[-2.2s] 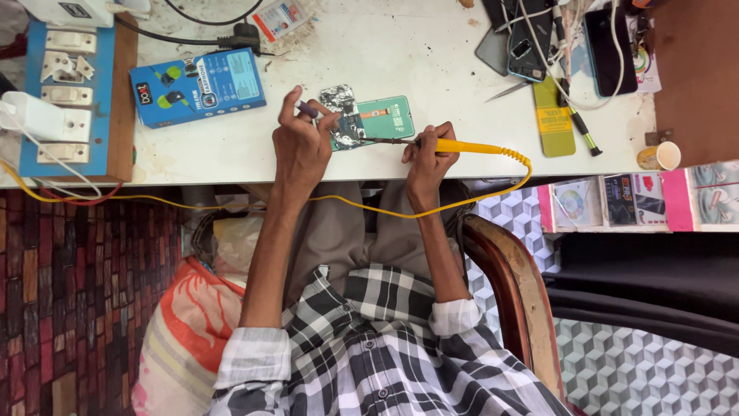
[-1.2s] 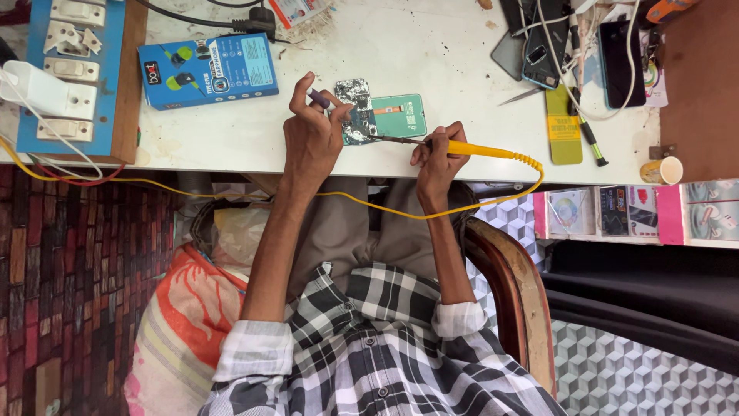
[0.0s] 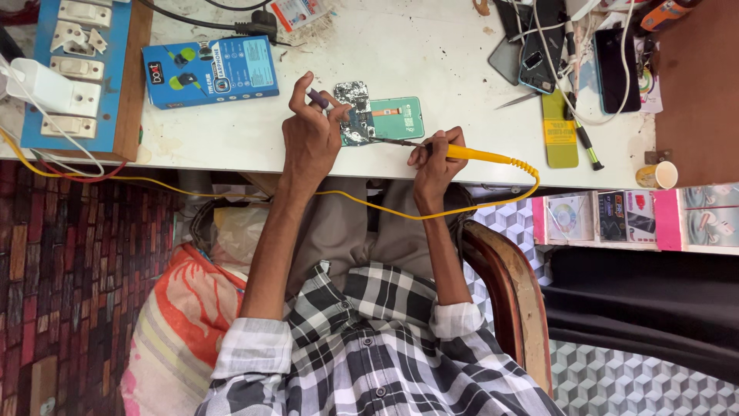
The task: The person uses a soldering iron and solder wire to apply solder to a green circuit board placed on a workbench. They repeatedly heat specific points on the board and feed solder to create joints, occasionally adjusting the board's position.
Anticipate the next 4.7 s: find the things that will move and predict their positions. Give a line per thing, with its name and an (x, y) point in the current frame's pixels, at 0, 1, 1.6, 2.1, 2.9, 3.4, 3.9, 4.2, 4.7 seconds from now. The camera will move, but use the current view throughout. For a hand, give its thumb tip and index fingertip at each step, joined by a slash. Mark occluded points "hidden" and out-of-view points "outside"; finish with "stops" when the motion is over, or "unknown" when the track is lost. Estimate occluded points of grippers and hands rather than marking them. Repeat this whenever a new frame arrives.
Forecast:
yellow soldering iron: (455, 151) (465, 122) (464, 109) (437, 120) (447, 111) (465, 112) (457, 126) (455, 123) (448, 123)
right hand: (443, 130)/(438, 146) (459, 110)/(448, 106) (457, 104)/(456, 88) (422, 114)/(429, 100) (437, 107)/(439, 93) (467, 103)/(458, 97) (455, 110)/(444, 111) (448, 109)/(442, 111) (440, 108)/(435, 112)

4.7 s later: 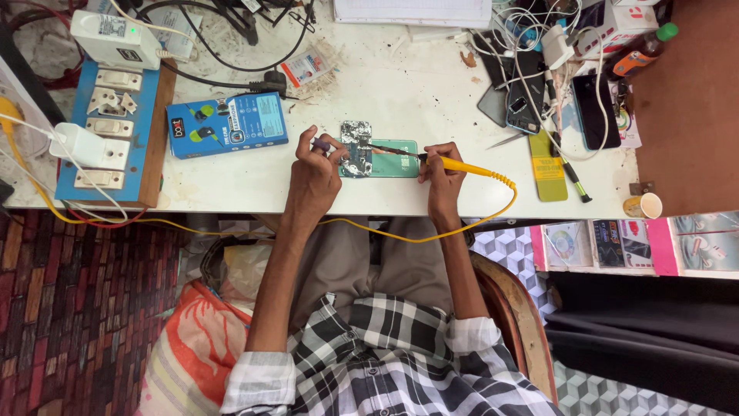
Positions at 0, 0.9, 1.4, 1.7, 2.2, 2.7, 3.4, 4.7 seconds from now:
yellow soldering iron: (441, 162) (441, 160) (443, 162) (442, 160) (439, 161) (453, 153) (457, 159) (444, 161)
right hand: (433, 149)/(428, 153) (433, 149)/(427, 152) (435, 151)/(429, 154) (434, 148)/(429, 151) (432, 152)/(427, 155) (443, 151)/(444, 142) (458, 151)/(445, 156) (432, 152)/(430, 152)

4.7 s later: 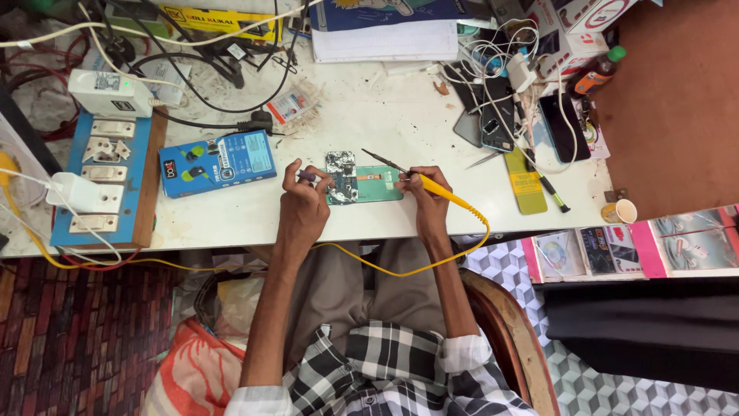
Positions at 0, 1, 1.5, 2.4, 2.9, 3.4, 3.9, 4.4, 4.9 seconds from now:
yellow soldering iron: (425, 181) (418, 192) stops
purple precision screwdriver with white cap: (311, 177) (309, 178) (310, 179) (312, 180) (312, 179) (311, 179) (309, 157) stops
left hand: (323, 180)/(299, 163) (324, 180)/(299, 162) (323, 180)/(301, 164) (324, 182)/(302, 164) (317, 186)/(304, 165) (316, 187)/(301, 164) (326, 155)/(299, 135) (326, 154)/(299, 132) (324, 160)/(302, 135)
right hand: (413, 174)/(411, 174) (398, 185)/(402, 184) (398, 186)/(400, 186) (401, 187)/(405, 187) stops

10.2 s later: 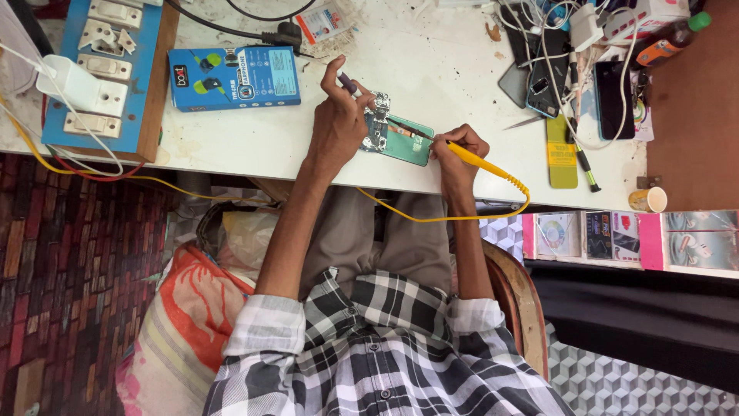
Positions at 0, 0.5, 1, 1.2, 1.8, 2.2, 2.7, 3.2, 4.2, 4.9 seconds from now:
yellow soldering iron: (456, 149) (455, 148) (455, 147) (455, 146) (457, 149) (456, 148) (458, 146) (468, 143) (476, 147) (475, 142)
purple precision screwdriver with white cap: (351, 87) (351, 88) (351, 87) (351, 86) (352, 87) (352, 86) (354, 92) (359, 92) (367, 104) (369, 119)
black and silver circuit board: (376, 122) (376, 122) (376, 121) (378, 121) (377, 121) (378, 121) (375, 119) (374, 118) (362, 118) (361, 121)
left hand: (362, 97)/(340, 61) (361, 98)/(342, 62) (361, 98)/(344, 61) (366, 97)/(342, 61) (366, 96)/(343, 61) (366, 95)/(344, 62) (361, 97)/(347, 69) (364, 111)/(357, 69) (374, 116)/(362, 102) (376, 129)/(361, 126)
right hand: (438, 139)/(444, 142) (438, 139)/(444, 142) (437, 136)/(443, 140) (436, 133)/(442, 137) (438, 137)/(444, 140) (436, 135)/(444, 140) (442, 131)/(447, 136) (450, 128)/(453, 134) (466, 127)/(468, 136) (464, 122)/(466, 131)

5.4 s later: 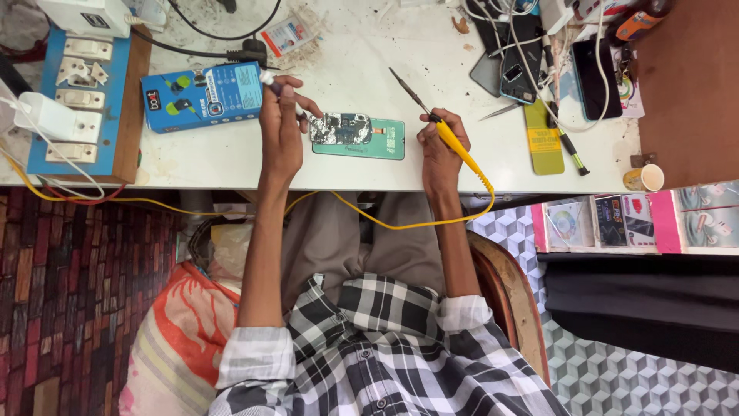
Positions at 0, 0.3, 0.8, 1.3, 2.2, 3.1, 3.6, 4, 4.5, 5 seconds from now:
purple precision screwdriver with white cap: (286, 96) (268, 92) (284, 96) (287, 93) (290, 94) (299, 99) (287, 95) stops
left hand: (286, 84)/(301, 84) (264, 82)/(279, 80) (284, 86)/(288, 77) (290, 86)/(296, 81) (301, 91)/(303, 86) (310, 96)/(310, 96) (296, 91)/(304, 99) stops
right hand: (429, 122)/(434, 110) (427, 123)/(429, 112) (432, 119)/(425, 132) (433, 119)/(426, 137) (425, 121)/(421, 138) (424, 121)/(422, 138) (423, 122)/(424, 140) (423, 123)/(421, 141) (439, 123)/(439, 114) (432, 108)/(429, 125)

